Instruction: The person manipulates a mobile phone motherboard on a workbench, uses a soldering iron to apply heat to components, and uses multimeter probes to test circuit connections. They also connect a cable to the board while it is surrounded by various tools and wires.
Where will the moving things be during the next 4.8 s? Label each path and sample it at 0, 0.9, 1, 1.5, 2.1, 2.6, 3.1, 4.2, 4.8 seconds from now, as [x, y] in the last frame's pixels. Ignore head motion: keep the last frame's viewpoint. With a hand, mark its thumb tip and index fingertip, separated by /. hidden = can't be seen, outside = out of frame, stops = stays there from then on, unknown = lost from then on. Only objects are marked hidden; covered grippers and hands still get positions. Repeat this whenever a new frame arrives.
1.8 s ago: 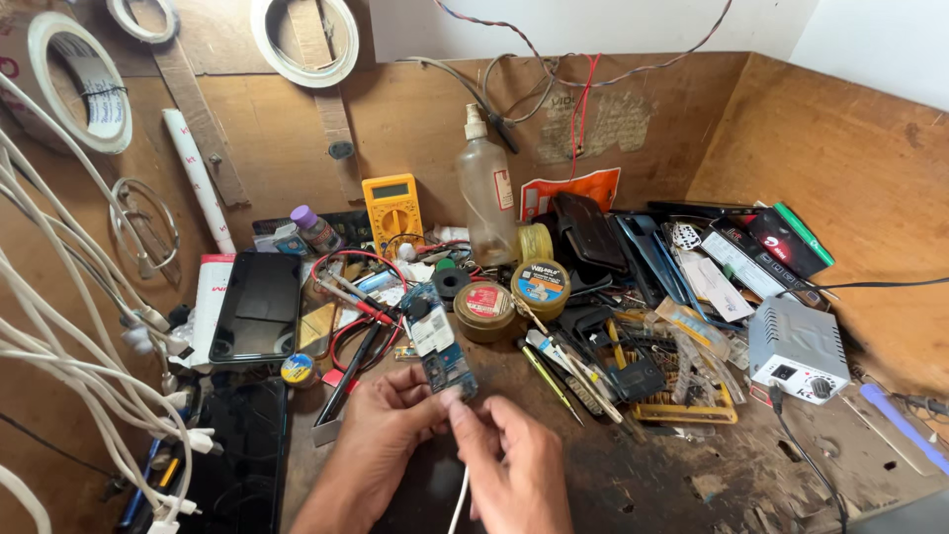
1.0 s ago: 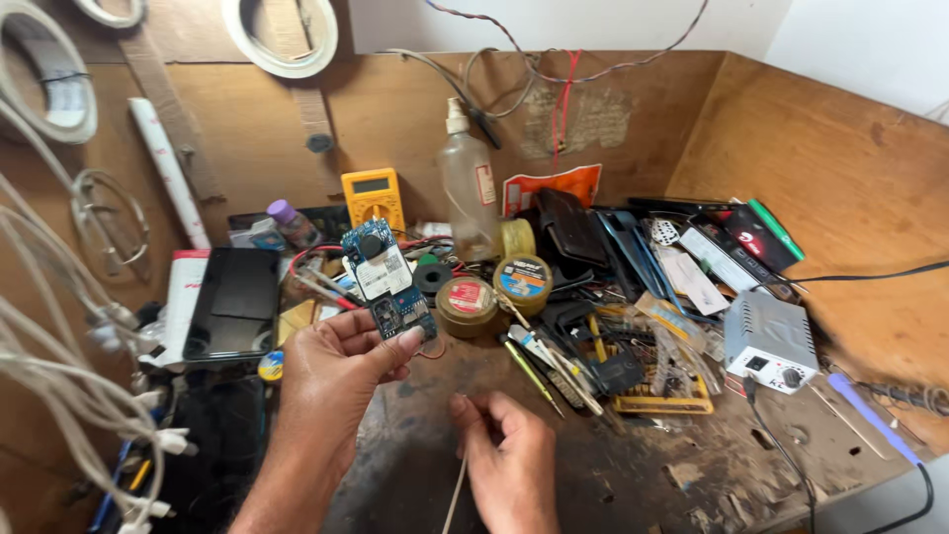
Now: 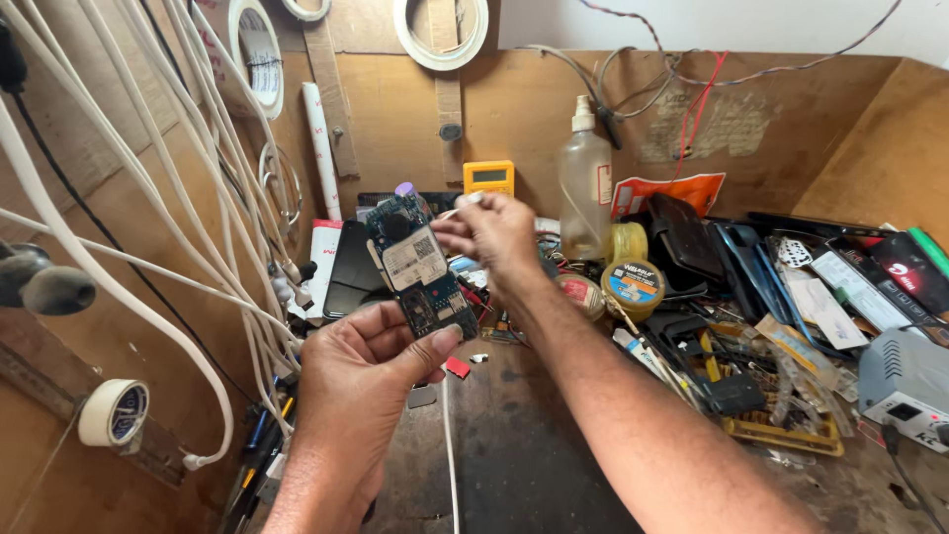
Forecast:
blue phone motherboard: [418, 270] [448, 303] [462, 307] [512, 324] [573, 388] [582, 373] [579, 364] [575, 364] [572, 379]
white charging cable: [448, 415] [440, 459] [476, 345] stops
left hand: [451, 335]/[444, 315] [475, 360]/[467, 345] [488, 364]/[479, 350] [529, 386]/[519, 368] [558, 442]/[562, 415] [526, 385]/[535, 380] [524, 396]/[526, 375] [521, 398]/[524, 377] [515, 400]/[519, 383]
right hand: [464, 201]/[462, 207] [467, 320]/[462, 294] [517, 332]/[511, 312] [557, 337]/[554, 328] [619, 342]/[601, 340] [622, 346]/[618, 330] [619, 343]/[621, 321] [605, 351]/[623, 319] [608, 351]/[611, 341]

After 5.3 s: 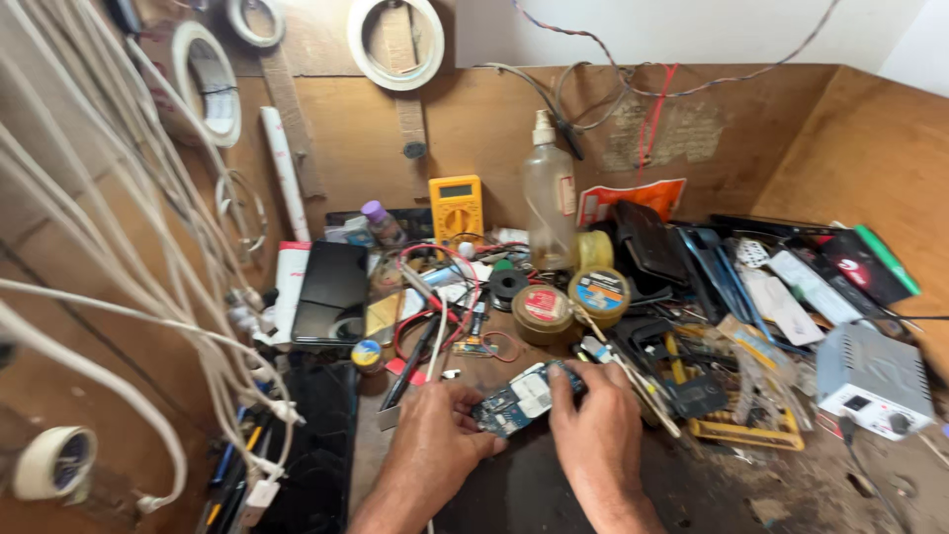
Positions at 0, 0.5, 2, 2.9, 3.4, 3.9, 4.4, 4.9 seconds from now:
purple soldering iron: outside outside outside [689, 442] [611, 448] [587, 451] [599, 452] [586, 454]
left hand: [497, 444]/[478, 402] [511, 446]/[493, 393] [739, 430]/[729, 399] [691, 418]/[700, 438] [617, 424]/[620, 433] [586, 427]/[592, 434] [578, 429]/[593, 431] [568, 424]/[583, 429]
right hand: [553, 371]/[568, 367] [567, 379]/[573, 373] outside [898, 420]/[924, 436] [893, 416]/[889, 443] [885, 411]/[889, 419] [636, 475]/[627, 444] [611, 504]/[615, 461]

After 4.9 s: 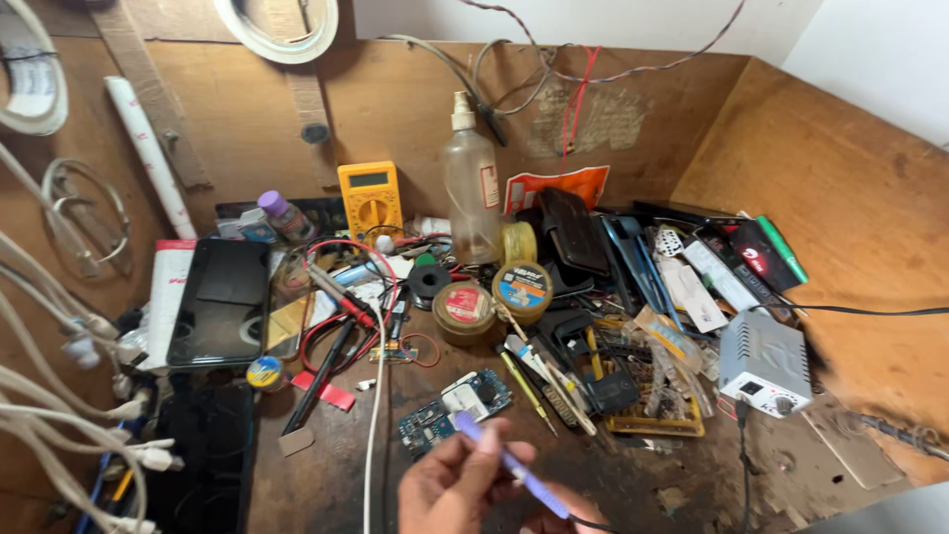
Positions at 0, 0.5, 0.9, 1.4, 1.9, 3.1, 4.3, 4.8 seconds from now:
blue phone motherboard: [454, 411] [454, 411] [453, 410] [453, 408] [459, 407] [449, 388] stops
purple soldering iron: [507, 460] [576, 448] [566, 464] [576, 459] [581, 469] [527, 476] [489, 463] [489, 462]
left hand: [487, 433]/[504, 434] [486, 453]/[478, 426] [414, 451]/[395, 400] [422, 450]/[395, 400] [402, 405]/[403, 413] [391, 398]/[390, 394] [393, 390]/[392, 385] [393, 390]/[392, 385]
right hand: [535, 504]/[540, 456] [581, 443]/[566, 415] [549, 443]/[544, 443] [575, 444]/[547, 426] [572, 446]/[544, 429] [487, 465]/[484, 448] [448, 449]/[450, 430] [447, 450]/[450, 430]

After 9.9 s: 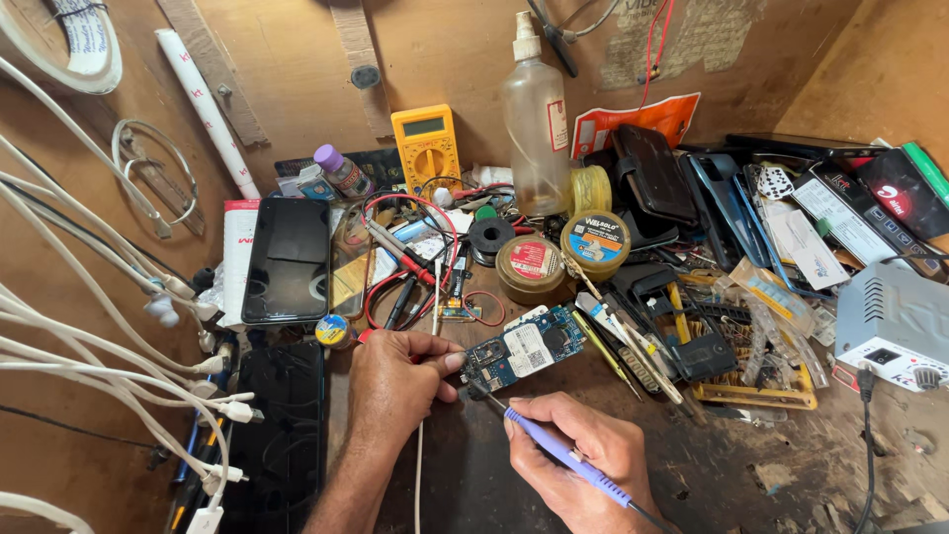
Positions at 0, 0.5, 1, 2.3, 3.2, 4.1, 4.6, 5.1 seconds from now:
purple soldering iron: [558, 448] [557, 450] [557, 448] [556, 450] [556, 451] [572, 421] [563, 425] [559, 427]
right hand: [510, 429]/[520, 405] [509, 429]/[519, 405] [509, 429]/[518, 404] [509, 428]/[517, 405] [510, 428]/[517, 405] [520, 410]/[527, 394] [512, 411]/[518, 396] [510, 409]/[516, 394]

